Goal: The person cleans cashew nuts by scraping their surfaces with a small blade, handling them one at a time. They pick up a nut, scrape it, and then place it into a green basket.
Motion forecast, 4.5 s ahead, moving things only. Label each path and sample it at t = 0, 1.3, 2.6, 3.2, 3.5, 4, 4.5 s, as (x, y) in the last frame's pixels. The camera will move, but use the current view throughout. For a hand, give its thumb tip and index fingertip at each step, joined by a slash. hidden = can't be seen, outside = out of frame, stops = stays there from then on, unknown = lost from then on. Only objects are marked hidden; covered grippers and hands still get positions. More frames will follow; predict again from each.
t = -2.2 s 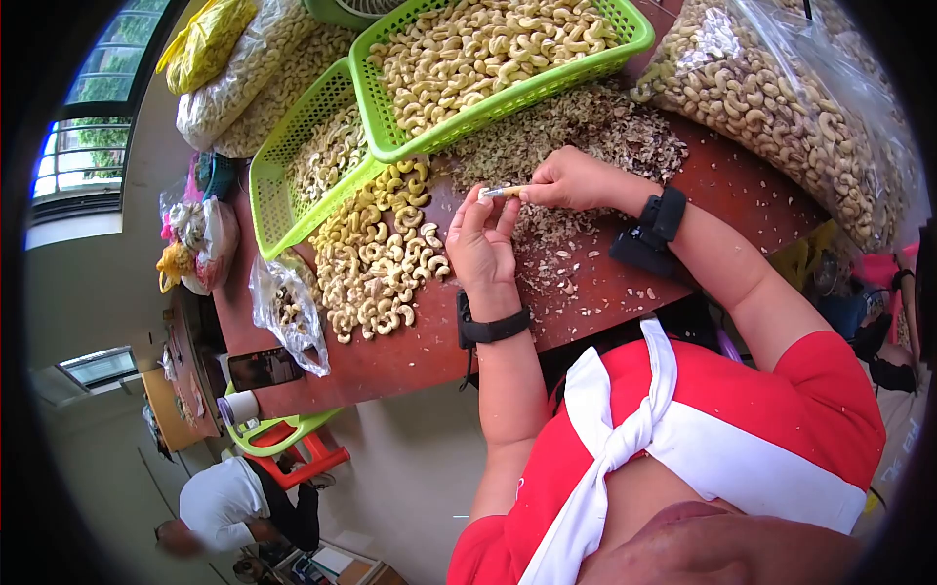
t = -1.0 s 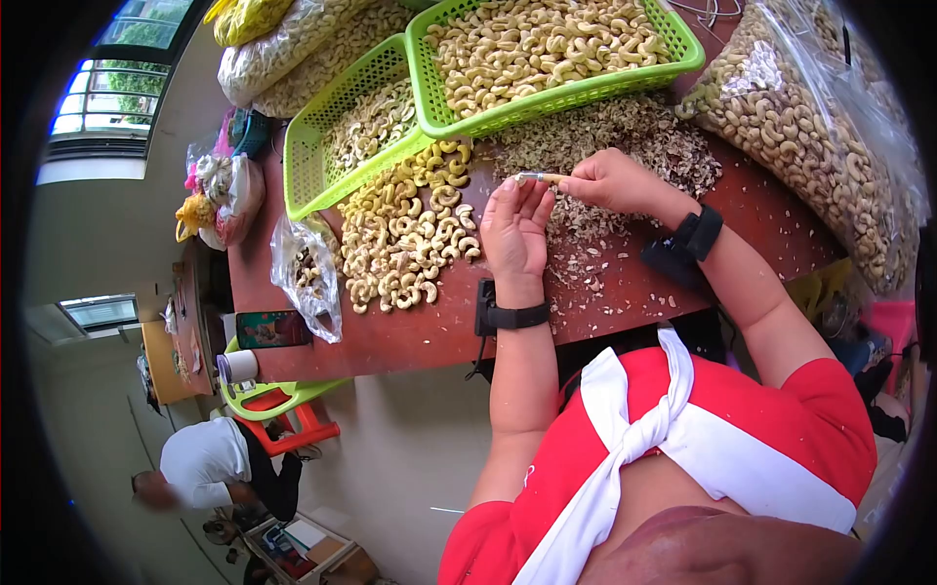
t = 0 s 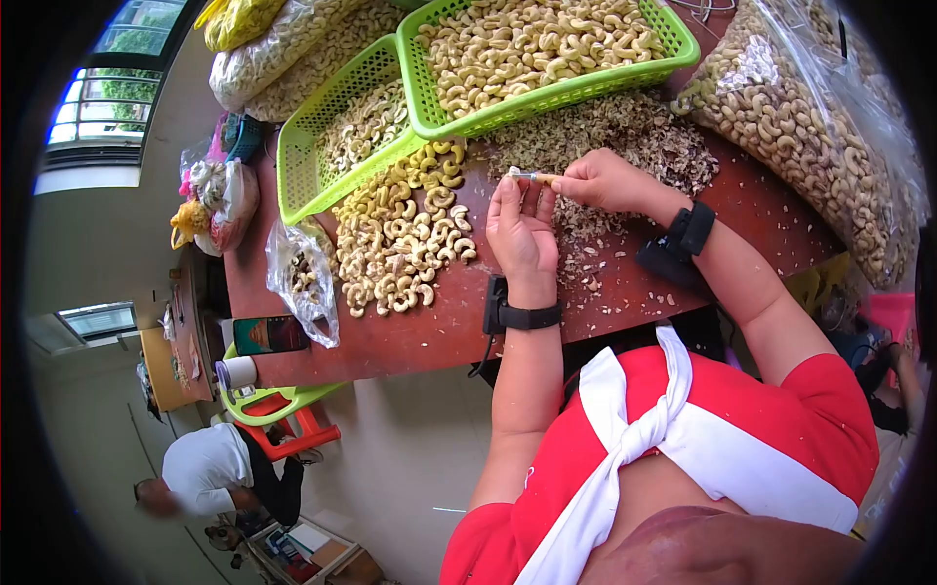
small wooden-handled knife: (542, 177) (559, 149) (560, 143) (558, 140) (551, 147) (543, 153) (537, 166)
whole cashew nut: hidden hidden hidden hidden hidden (462, 164) (501, 160)
left hand: (505, 184)/(511, 180) (396, 131)/(371, 117) (411, 181)/(408, 173) (317, 172)/(291, 167) (400, 201)/(394, 204) (458, 163)/(453, 145) (506, 171)/(493, 148)
right hand: (554, 186)/(582, 204) (567, 156)/(595, 177) (569, 153)/(593, 170) (568, 152)/(595, 168) (563, 157)/(593, 172) (555, 163)/(583, 182) (549, 175)/(573, 195)

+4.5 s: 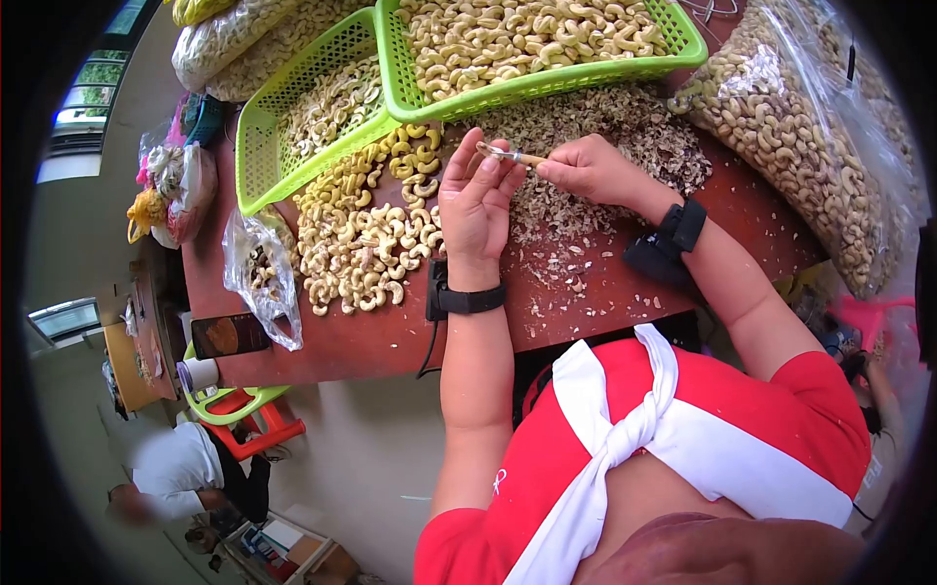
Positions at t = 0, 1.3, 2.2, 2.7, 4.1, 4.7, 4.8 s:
whole cashew nut: (488, 149) (494, 159) (507, 161) (509, 161) (498, 153) stops
left hand: (493, 162)/(479, 135) (488, 167)/(483, 138) (511, 170)/(506, 150) (517, 170)/(506, 152) (489, 165)/(489, 155) (501, 163)/(496, 141) (500, 163)/(495, 143)

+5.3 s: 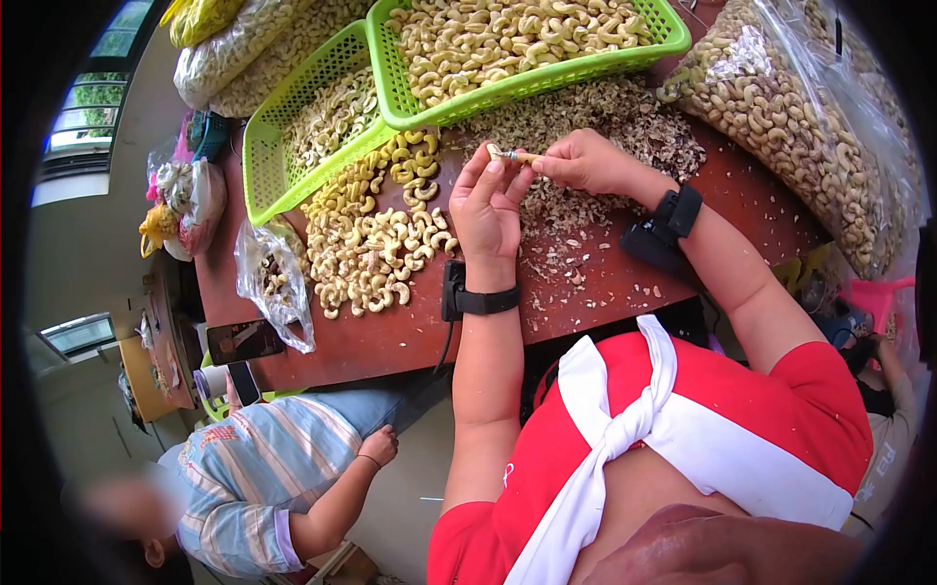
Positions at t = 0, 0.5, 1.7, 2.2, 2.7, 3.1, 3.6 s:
small wooden-handled knife: (524, 156) (524, 158) (524, 155) (524, 153) (527, 151) (529, 144) (535, 134)
whole cashew nut: (495, 151) (493, 148) (497, 147) (496, 146) (498, 143) (498, 151) (429, 19)
left hand: (499, 165)/(491, 146) (493, 161)/(490, 144) (493, 161)/(492, 144) (493, 160)/(492, 143) (496, 159)/(496, 142) (499, 159)/(494, 147) (422, 32)/(398, 23)
right hand: (534, 165)/(563, 185) (532, 166)/(561, 186) (535, 163)/(558, 186) (534, 160)/(557, 185) (537, 157)/(556, 181) (541, 153)/(565, 177) (546, 138)/(576, 160)

